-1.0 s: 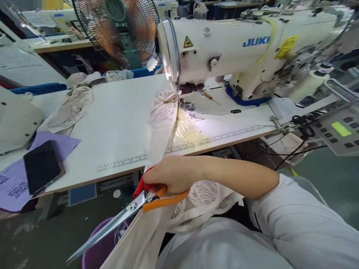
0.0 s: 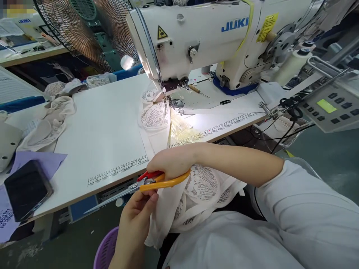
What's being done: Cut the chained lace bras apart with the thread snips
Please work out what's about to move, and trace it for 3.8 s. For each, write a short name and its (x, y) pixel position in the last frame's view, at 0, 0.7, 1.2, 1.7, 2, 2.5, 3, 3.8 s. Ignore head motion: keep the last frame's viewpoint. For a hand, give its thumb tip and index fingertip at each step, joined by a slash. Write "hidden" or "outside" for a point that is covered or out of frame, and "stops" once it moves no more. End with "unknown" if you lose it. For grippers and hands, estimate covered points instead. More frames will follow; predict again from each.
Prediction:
scissors with red and orange handles: (140, 185) (140, 177) (139, 179) (165, 160) (188, 194) (178, 197) (179, 196) (194, 184)
pale pink lace bra: (185, 198) (187, 193) (188, 194) (179, 204) (167, 210) (165, 219) (165, 220) (185, 211)
left hand: (157, 193)/(153, 196) (159, 188)/(153, 192) (157, 186)/(153, 188) (154, 188)/(154, 188) (147, 189)/(151, 188) (146, 193)/(150, 198) (145, 192)/(150, 201) (174, 201)/(179, 194)
right hand: (165, 182)/(164, 179) (162, 176)/(162, 171) (160, 178)/(159, 172) (156, 184)/(165, 173) (185, 215)/(197, 200) (169, 218)/(186, 203) (171, 215)/(185, 204) (195, 190)/(195, 184)

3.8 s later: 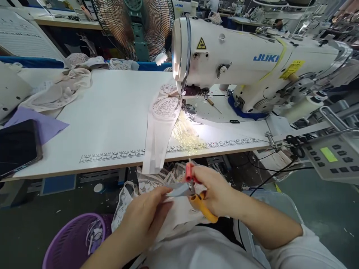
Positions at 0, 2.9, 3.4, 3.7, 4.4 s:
scissors with red and orange handles: (191, 191) (253, 201) (197, 202) (194, 199) (200, 209)
pale pink lace bra: (174, 217) (202, 199) (184, 209) (184, 211) (164, 220)
left hand: (164, 203)/(171, 197) (183, 203)/(176, 213) (183, 202)/(174, 214) (178, 202)/(172, 214) (141, 207)/(144, 216)
right hand: (190, 197)/(192, 191) (247, 201)/(259, 206) (202, 212)/(197, 206) (200, 209)/(201, 206) (201, 209)/(207, 210)

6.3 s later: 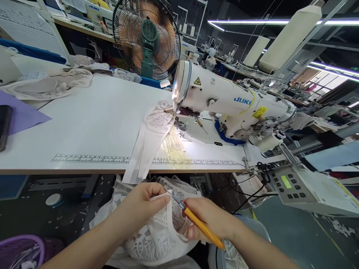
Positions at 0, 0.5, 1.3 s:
scissors with red and orange handles: (192, 217) (191, 218) (175, 236)
pale pink lace bra: (157, 235) (157, 236) (145, 224)
left hand: (171, 196)/(161, 207) (172, 196)/(158, 206) (142, 189)/(136, 189)
right hand: (185, 240)/(192, 221) (178, 235)/(194, 223) (181, 231)/(184, 234)

